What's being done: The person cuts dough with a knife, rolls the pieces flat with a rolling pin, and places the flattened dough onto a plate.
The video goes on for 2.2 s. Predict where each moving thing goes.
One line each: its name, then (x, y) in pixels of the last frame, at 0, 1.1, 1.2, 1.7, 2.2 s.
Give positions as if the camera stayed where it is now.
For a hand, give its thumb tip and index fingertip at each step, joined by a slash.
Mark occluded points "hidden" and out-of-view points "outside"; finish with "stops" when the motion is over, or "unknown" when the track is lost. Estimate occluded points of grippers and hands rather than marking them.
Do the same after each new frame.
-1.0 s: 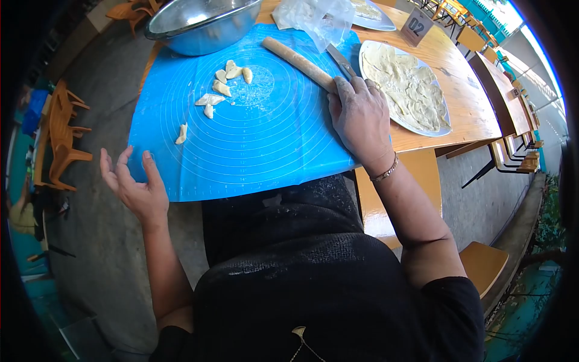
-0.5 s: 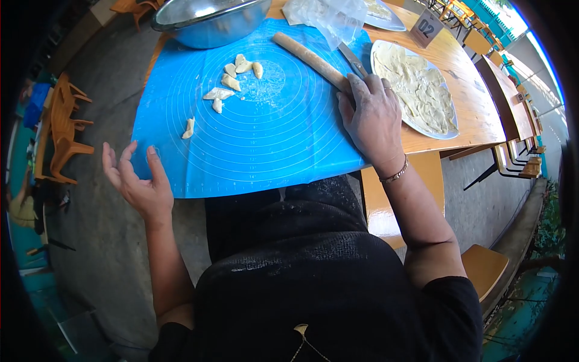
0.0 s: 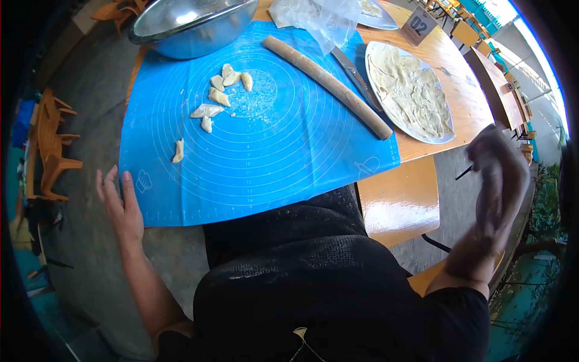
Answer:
wooden chair with black metal frame: (439, 277) (453, 283) (453, 282) (448, 284) (449, 286)
left hand: (123, 172)/(112, 163) (139, 173)/(124, 149) (137, 172)/(123, 149) (141, 176)/(128, 149) (145, 174)/(130, 147)
right hand: (482, 147)/(469, 150) (477, 273)/(475, 274) (476, 272)/(474, 273) (476, 275)/(476, 281) (473, 275)/(474, 285)

